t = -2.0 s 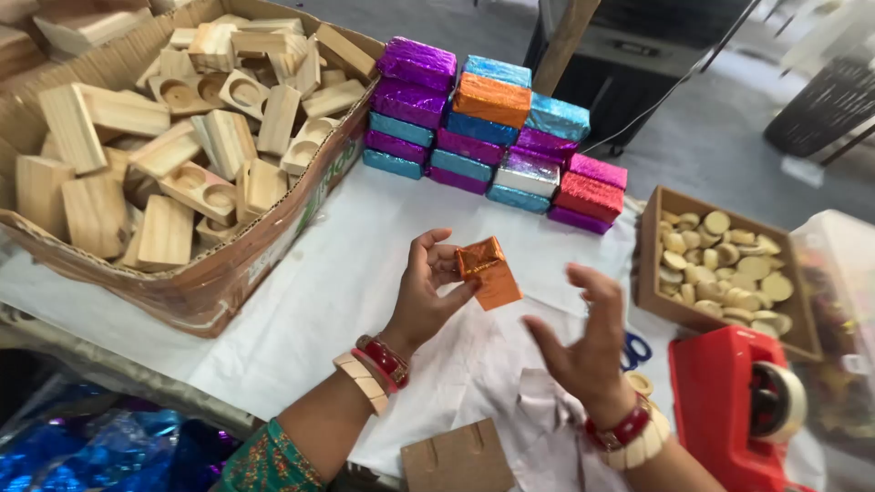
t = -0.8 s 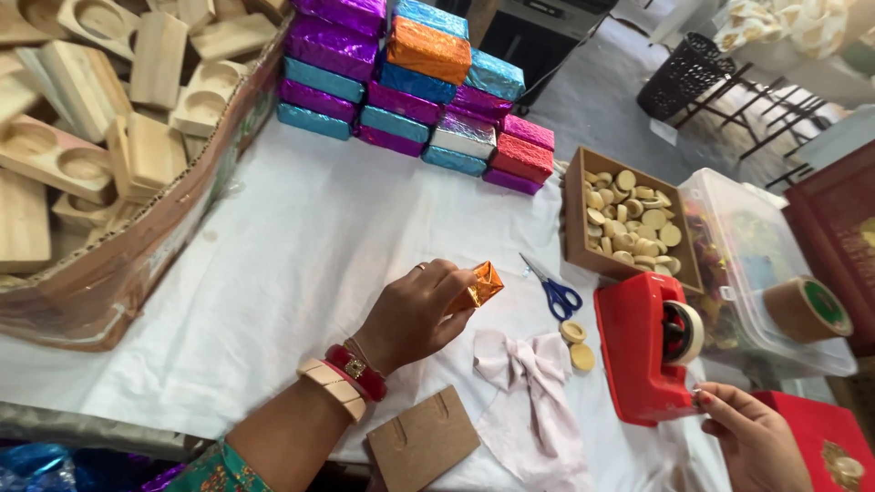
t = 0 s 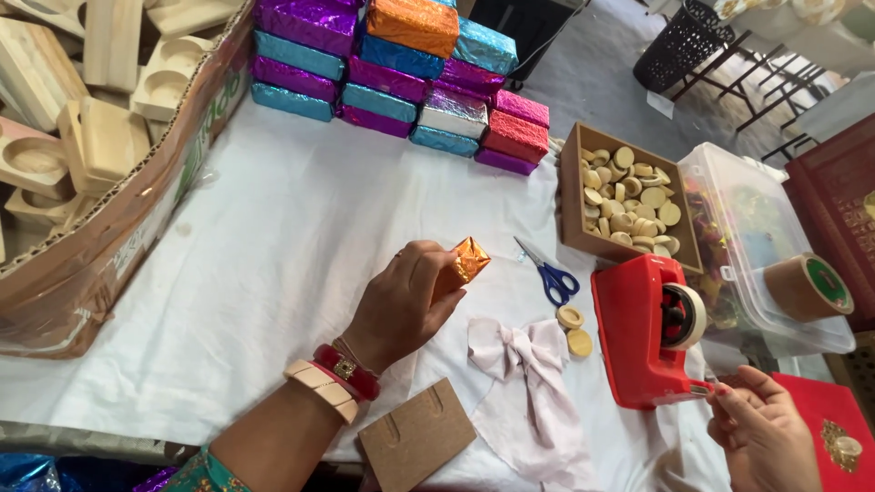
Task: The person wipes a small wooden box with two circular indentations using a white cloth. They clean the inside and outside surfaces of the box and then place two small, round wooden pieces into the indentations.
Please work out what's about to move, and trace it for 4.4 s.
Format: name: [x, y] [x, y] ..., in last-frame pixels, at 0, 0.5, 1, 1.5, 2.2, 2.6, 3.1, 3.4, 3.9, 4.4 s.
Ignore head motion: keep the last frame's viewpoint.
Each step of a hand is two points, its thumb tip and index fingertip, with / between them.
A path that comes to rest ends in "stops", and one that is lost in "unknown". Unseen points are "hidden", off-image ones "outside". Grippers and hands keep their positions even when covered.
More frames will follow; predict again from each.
orange foil-wrapped box: [462, 265] [477, 277] [468, 265] [481, 282] [471, 299] [473, 296] [474, 298] [475, 300] [480, 298] [484, 298]
left hand: [461, 294]/[449, 258] [476, 297]/[463, 273] [460, 293]/[452, 264] [470, 311]/[461, 284] [462, 314]/[463, 309] [469, 318]/[489, 309] [480, 332]/[491, 326] [479, 327]/[495, 321] [472, 319]/[485, 309] [476, 322]/[491, 311]
right hand: [726, 390]/[740, 372] [723, 415]/[734, 394] [694, 407]/[721, 394] [634, 452]/[683, 427] [511, 317]/[524, 248] [510, 319]/[524, 243] [516, 337]/[524, 243] [521, 344]/[521, 247] [541, 315]/[554, 274] [508, 318]/[514, 300]

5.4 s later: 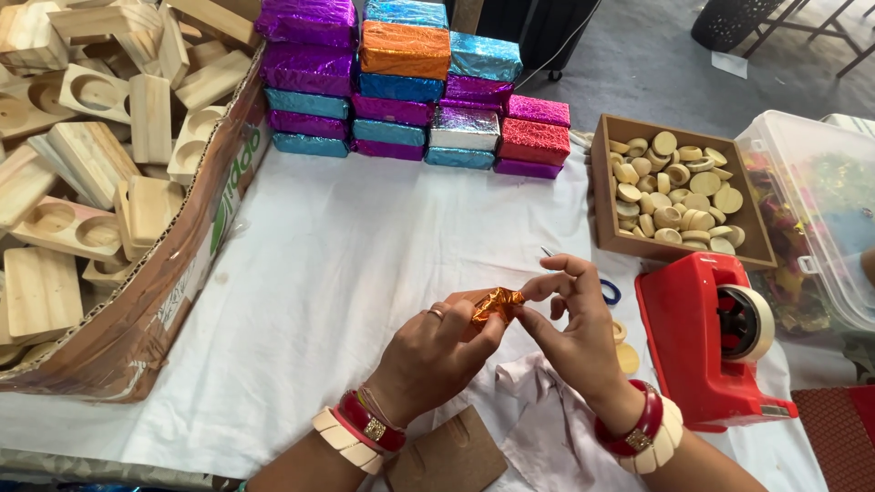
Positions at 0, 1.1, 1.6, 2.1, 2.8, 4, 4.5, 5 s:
orange foil-wrapped box: [491, 306] [477, 323] [487, 332] [487, 333] [480, 323] [478, 306] [470, 291] [475, 300]
left hand: [484, 328]/[495, 314] [480, 353]/[482, 304] [494, 363]/[483, 332] [496, 356]/[489, 338] [483, 349]/[483, 319] [461, 328]/[448, 250] [446, 331]/[443, 247] [458, 338]/[449, 241]
right hand: [521, 310]/[545, 265] [531, 332]/[530, 287] [517, 326]/[518, 330] [501, 338]/[517, 334] [539, 304]/[501, 299] [564, 294]/[532, 254] [494, 325]/[487, 263] [511, 321]/[517, 257]

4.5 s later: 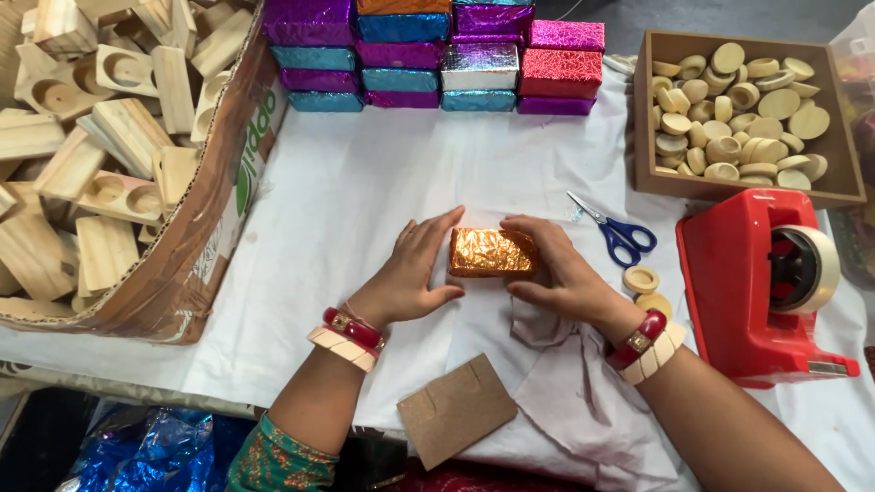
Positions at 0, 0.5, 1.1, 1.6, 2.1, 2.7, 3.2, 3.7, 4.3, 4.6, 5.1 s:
orange foil-wrapped box: [492, 253] [493, 263] [495, 311] [495, 316] [496, 315] [495, 318] [554, 91] [480, 57] [487, 54] stops
left hand: [465, 294]/[459, 207] [472, 302]/[458, 202] [458, 357]/[485, 256] [454, 333]/[467, 291] [448, 309]/[461, 295] [453, 327]/[459, 299] [451, 266]/[441, 240] [445, 273]/[439, 249] [445, 274]/[439, 248] [449, 274]/[443, 249] [452, 276]/[444, 251]
right hand: [512, 289]/[505, 223] [529, 284]/[532, 216] [531, 333]/[511, 281] [510, 351]/[487, 288] [513, 353]/[486, 286] [515, 354]/[483, 288] [569, 123]/[584, 62] [483, 67]/[500, 6] [519, 70]/[543, 3] [558, 78]/[551, 58] [527, 69]/[529, 64]

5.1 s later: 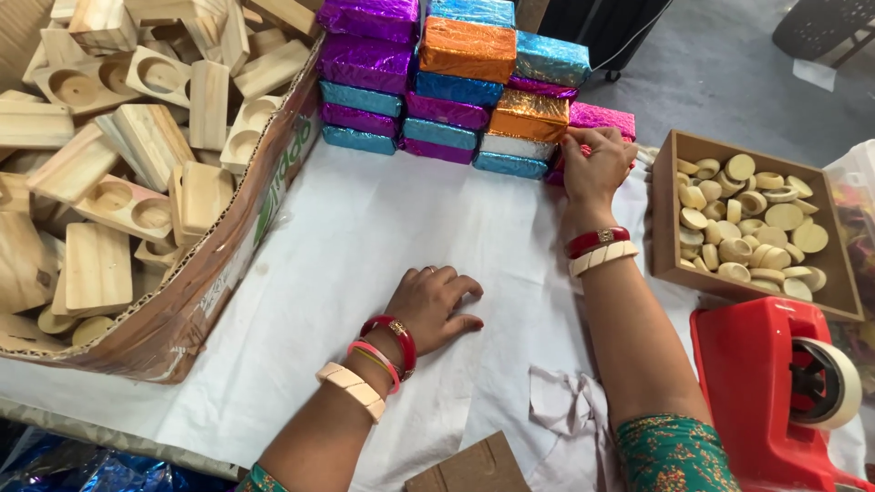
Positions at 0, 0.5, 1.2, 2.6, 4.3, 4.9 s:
orange foil-wrapped box: [529, 116] [529, 116] [520, 119] [525, 122] [510, 112] [510, 112]
left hand: [480, 326]/[473, 298] [482, 323]/[478, 297] [480, 323]/[476, 296] [520, 226]/[501, 159] [471, 297]/[463, 288] outside
right hand: [564, 136]/[567, 132] [560, 136]/[565, 129] [524, 150]/[539, 104] [546, 132]/[565, 119] outside [393, 381]/[389, 375]

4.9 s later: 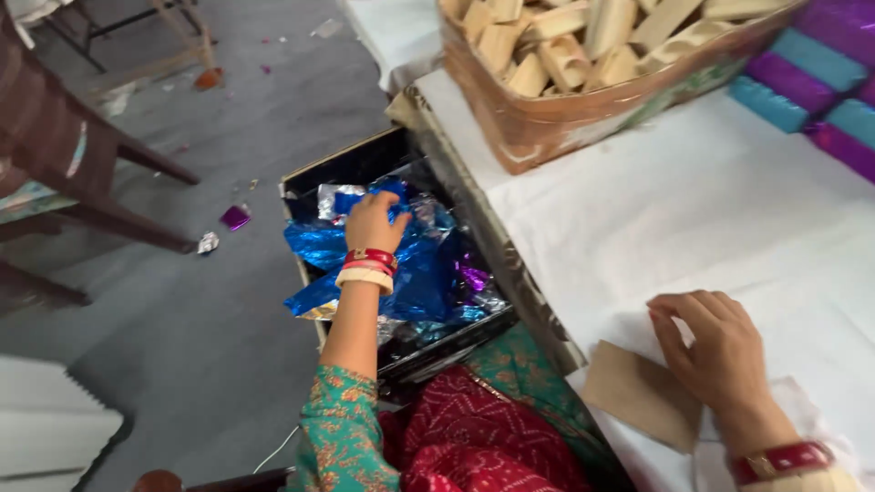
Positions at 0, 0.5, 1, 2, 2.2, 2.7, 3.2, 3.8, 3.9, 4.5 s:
white wiping cloth: [779, 417] [779, 417] [779, 417] [779, 417] [779, 417] [779, 417] [779, 417] [795, 369] [794, 365] [815, 345]
wooden two-hole box with swivel lid: [563, 63] [563, 63] [562, 78] outside outside [852, 340] [810, 309] [778, 296] stops
left hand: [405, 211]/[394, 199] [459, 154]/[457, 149] [557, 101]/[579, 57] [640, 32]/[611, 30] [802, 220]/[830, 197] [806, 337]/[841, 287] [764, 328]/[809, 288] [775, 318]/[803, 286] [778, 320]/[800, 287] [772, 316]/[792, 284]
right hand: [658, 310]/[658, 303] [658, 323]/[656, 316] [660, 344]/[657, 337] [672, 348]/[667, 346] [677, 355]/[671, 352] [684, 350]/[678, 342] [779, 415]/[830, 410] [847, 321]/[836, 300] [822, 320]/[814, 301] [827, 311]/[825, 297]

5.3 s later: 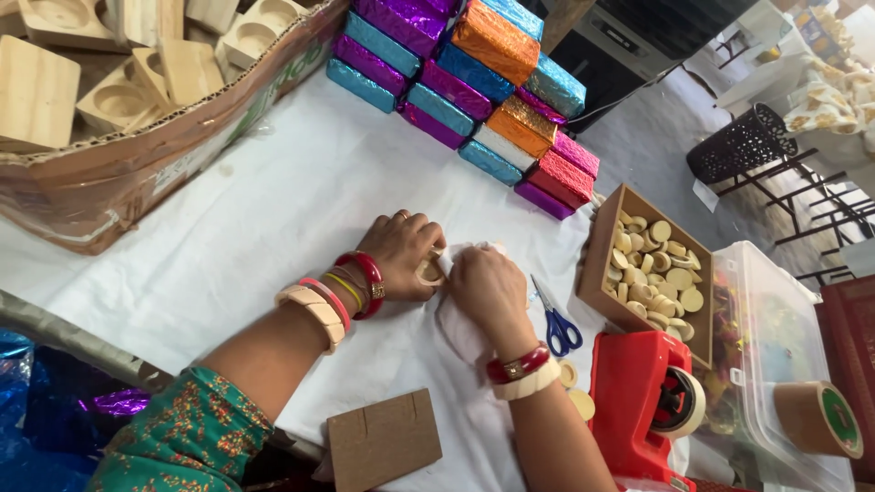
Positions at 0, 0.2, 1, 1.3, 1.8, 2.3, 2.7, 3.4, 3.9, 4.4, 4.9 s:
white wiping cloth: [465, 321] [471, 296] [440, 254] [452, 248] [457, 286] [469, 279] [477, 269] [448, 296] [506, 270] [528, 282] [540, 245]
wooden two-hole box with swivel lid: [432, 268] [438, 264] [431, 272] [431, 269] [425, 267] [435, 266] [448, 268] [430, 272] [453, 265] [450, 223] [485, 285]
left hand: [436, 286]/[435, 246] [426, 297]/[439, 240] [430, 281]/[419, 241] [418, 264]/[424, 244] [434, 294]/[424, 245] [430, 298]/[425, 243] [431, 291]/[425, 246] [434, 296]/[423, 248] [432, 289]/[437, 234] [435, 224]/[451, 211] [462, 264]/[490, 269]
right hand: [460, 259]/[468, 268] [483, 244]/[468, 250] [436, 280]/[428, 271] [429, 278]/[435, 273] [472, 266]/[466, 261] [463, 262]/[463, 249] [497, 250]/[496, 239] [465, 258]/[467, 248] [527, 241]/[531, 236] [575, 260]/[577, 248] [557, 236]/[559, 221]

